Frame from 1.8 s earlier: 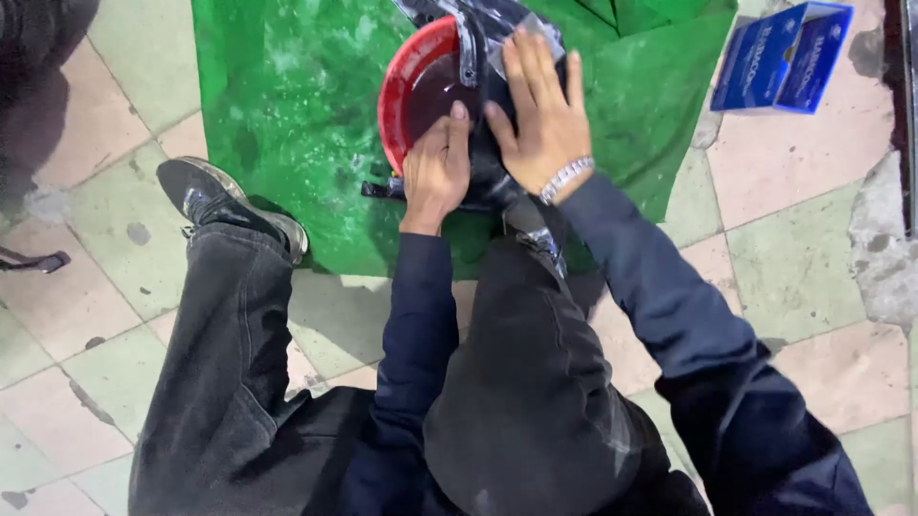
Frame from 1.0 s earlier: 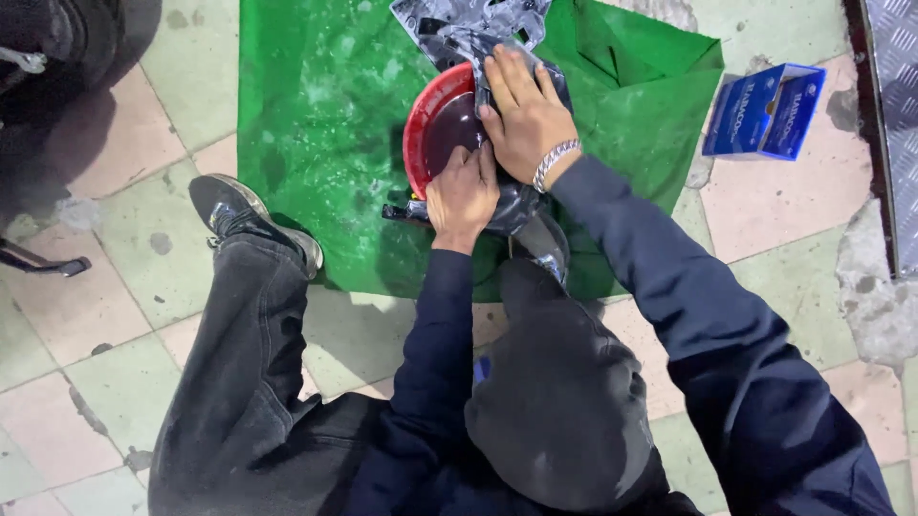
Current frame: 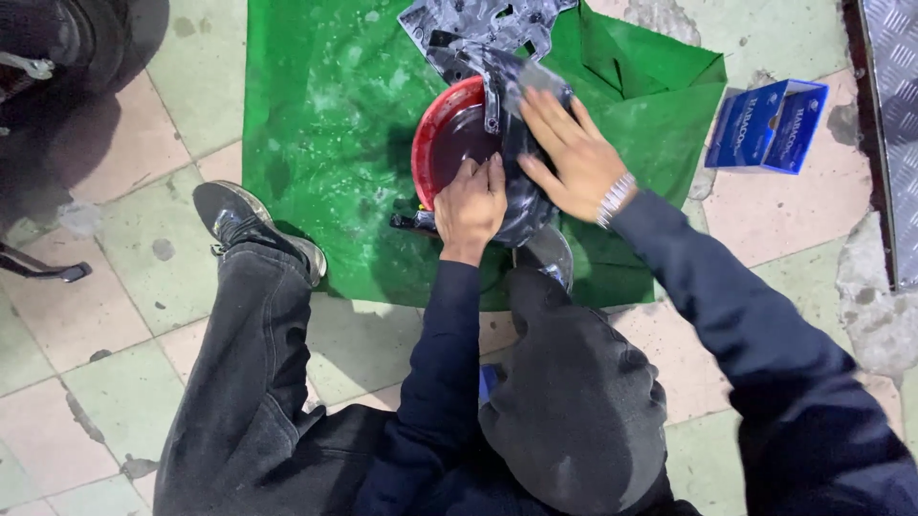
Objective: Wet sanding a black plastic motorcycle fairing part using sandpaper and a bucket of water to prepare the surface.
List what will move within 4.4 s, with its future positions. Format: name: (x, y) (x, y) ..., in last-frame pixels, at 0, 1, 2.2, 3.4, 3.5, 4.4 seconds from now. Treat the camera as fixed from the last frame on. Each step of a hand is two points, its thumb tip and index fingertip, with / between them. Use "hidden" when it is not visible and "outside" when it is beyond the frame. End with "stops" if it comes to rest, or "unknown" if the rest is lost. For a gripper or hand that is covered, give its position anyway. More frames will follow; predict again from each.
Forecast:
black plastic motorcycle fairing: (516, 158) (525, 147) (498, 148) (502, 156) (506, 158) (428, 186)
gray piece of sandpaper: (539, 89) (559, 82) (536, 96) (535, 113) (541, 116) (465, 152)
left hand: (496, 160)/(497, 170) (516, 166)/(495, 184) (490, 160)/(479, 176) (482, 156)/(473, 186) (484, 158)/(476, 187) (396, 210)/(401, 244)
right hand: (521, 158)/(519, 100) (548, 158)/(535, 94) (494, 186)/(508, 117) (514, 194)/(528, 127) (518, 201)/(527, 135) (482, 258)/(465, 172)

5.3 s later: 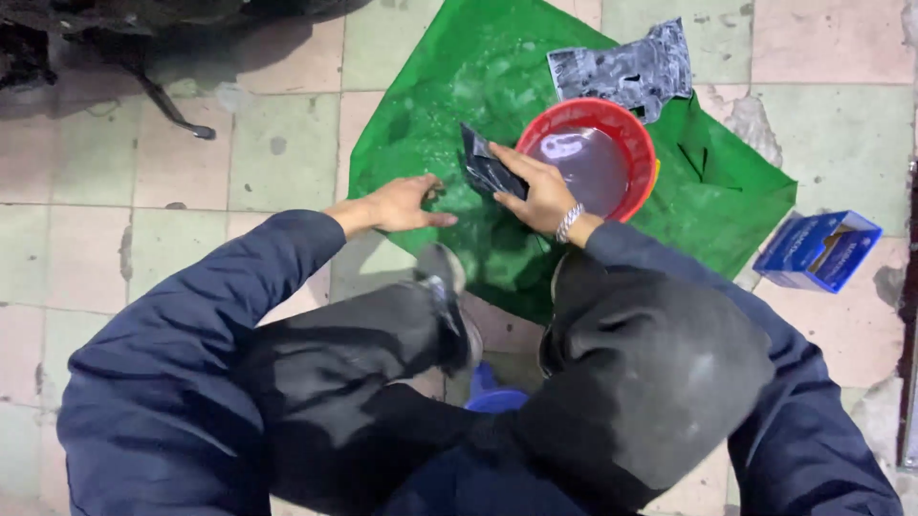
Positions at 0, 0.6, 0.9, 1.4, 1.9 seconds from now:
black plastic motorcycle fairing: (485, 163) (465, 168) (440, 148) (447, 167) (443, 180)
gray piece of sandpaper: (495, 152) (498, 160) (560, 150) (513, 117) (446, 123)
left hand: (454, 223)/(442, 190) (519, 216)/(461, 171) (495, 195)/(433, 144) (464, 238)/(418, 146) (460, 230)/(425, 156)
right hand: (497, 196)/(490, 146) (507, 162)/(511, 157) (562, 155)/(561, 151) (513, 133)/(513, 125) (457, 147)/(446, 136)

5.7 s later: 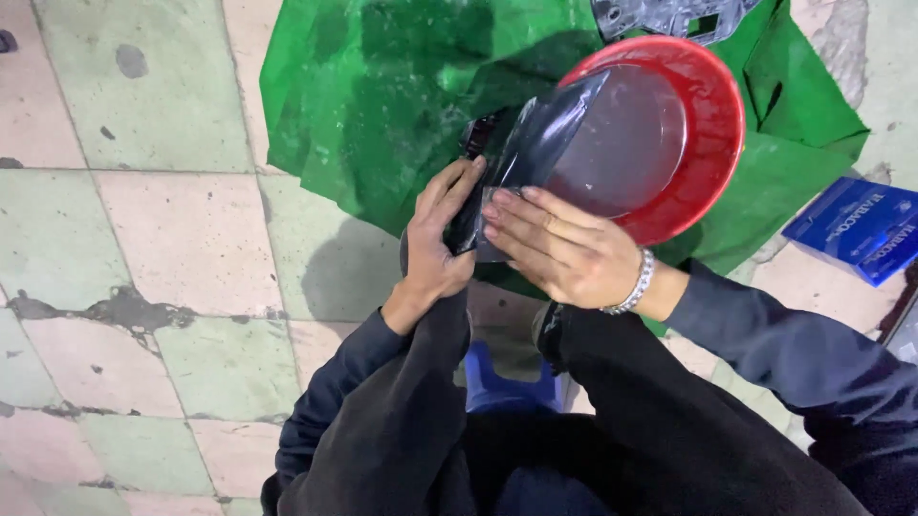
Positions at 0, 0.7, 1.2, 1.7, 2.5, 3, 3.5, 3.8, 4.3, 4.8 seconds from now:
black plastic motorcycle fairing: (528, 155) (536, 154) (513, 164) (521, 154) (518, 171) (532, 154) (519, 168) (524, 174) (545, 159) (512, 171)
gray piece of sandpaper: (493, 222) (483, 235) (570, 82) (496, 211) (567, 94) (502, 199) (580, 82) (580, 88) (499, 218) (553, 119)
right hand: (521, 238)/(495, 211) (514, 227)/(482, 215) (589, 124)/(568, 98) (518, 227)/(497, 198) (559, 165)/(539, 131) (526, 205)/(511, 177) (576, 149)/(556, 112) (578, 150)/(555, 118) (511, 224)/(498, 198) (589, 130)/(577, 90)

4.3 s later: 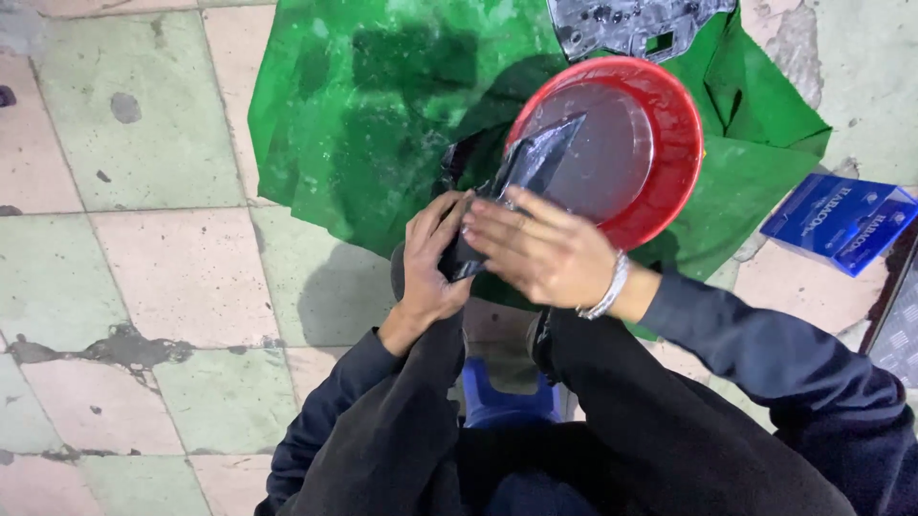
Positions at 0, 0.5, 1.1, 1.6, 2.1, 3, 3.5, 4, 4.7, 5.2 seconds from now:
black plastic motorcycle fairing: (516, 175) (486, 188) (489, 179) (497, 167) (489, 178) (485, 173) (487, 165) (489, 161) (489, 167) (478, 178)
gray piece of sandpaper: (476, 232) (520, 137) (535, 104) (467, 238) (531, 103) (490, 183) (489, 185) (469, 211) (481, 200) (505, 139)
left hand: (485, 254)/(469, 194) (475, 243)/(460, 184) (471, 246)/(452, 185) (460, 260)/(448, 187) (472, 249)/(450, 182) (472, 246)/(453, 188) (466, 251)/(449, 186) (457, 250)/(443, 185) (471, 249)/(446, 189) (462, 257)/(441, 186)
right hand: (489, 237)/(473, 214) (554, 145)/(539, 109) (544, 168)/(517, 141) (487, 251)/(468, 220) (536, 162)/(516, 131) (551, 143)/(527, 112) (507, 205)/(498, 170) (498, 231)/(472, 203) (500, 222)/(478, 205) (525, 168)/(507, 136)

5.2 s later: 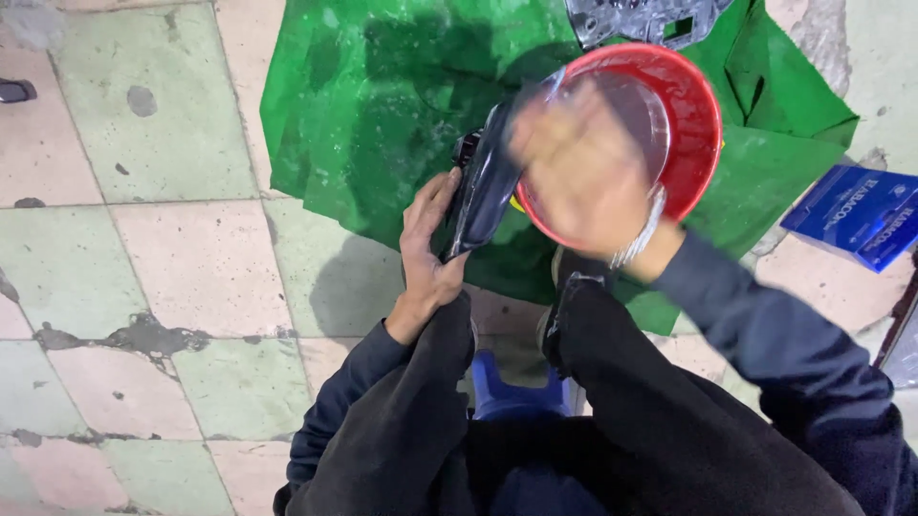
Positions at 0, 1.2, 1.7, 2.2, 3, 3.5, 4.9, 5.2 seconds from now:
black plastic motorcycle fairing: (489, 169) (504, 155) (504, 172) (513, 170) (507, 203) (506, 158) (496, 163) (491, 160)
gray piece of sandpaper: (518, 129) (477, 223) (537, 102) (468, 243) (531, 136) (479, 224) (527, 106) (511, 144)
left hand: (473, 250)/(452, 177) (475, 242)/(456, 182) (483, 232)/(466, 176) (479, 247)/(463, 177) (492, 247)/(482, 186) (471, 248)/(456, 176) (476, 236)/(459, 166) (473, 239)/(457, 170)
right hand: (538, 160)/(520, 126) (491, 245)/(475, 222) (557, 146)/(528, 130) (483, 248)/(473, 225) (526, 187)/(515, 160) (487, 250)/(470, 227) (535, 161)/(516, 118) (519, 173)/(507, 159)

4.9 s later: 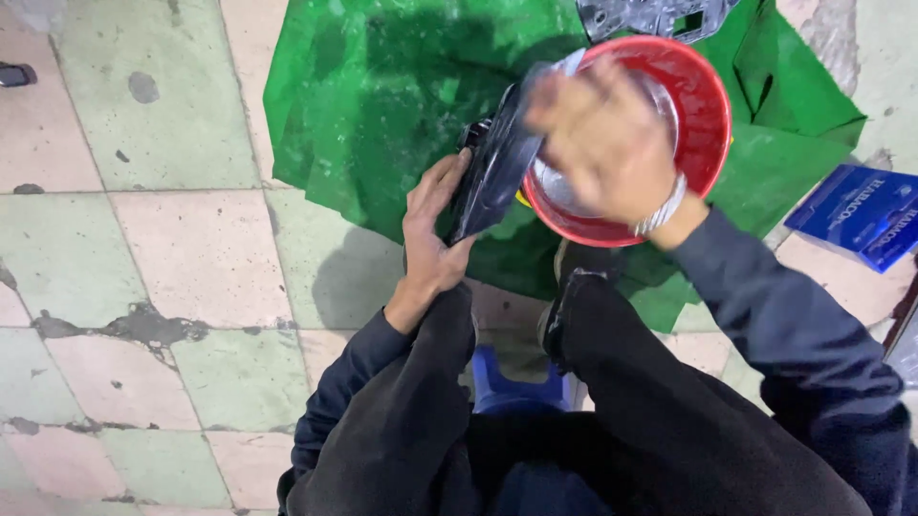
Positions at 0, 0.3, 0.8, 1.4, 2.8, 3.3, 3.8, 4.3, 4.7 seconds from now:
black plastic motorcycle fairing: (502, 155) (497, 152) (496, 152) (499, 154) (521, 151) (511, 159) (520, 149) (504, 150) (513, 158)
gray piece of sandpaper: (534, 97) (518, 135) (507, 154) (538, 102) (471, 235) (562, 76) (478, 212) (604, 143) (626, 76)
right hand: (541, 153)/(522, 110) (526, 165)/(513, 150) (512, 175)/(520, 152) (557, 149)/(538, 118) (537, 173)/(485, 192) (567, 117)/(546, 94) (501, 218)/(483, 196) (591, 154)/(602, 140) (623, 117)/(611, 83)

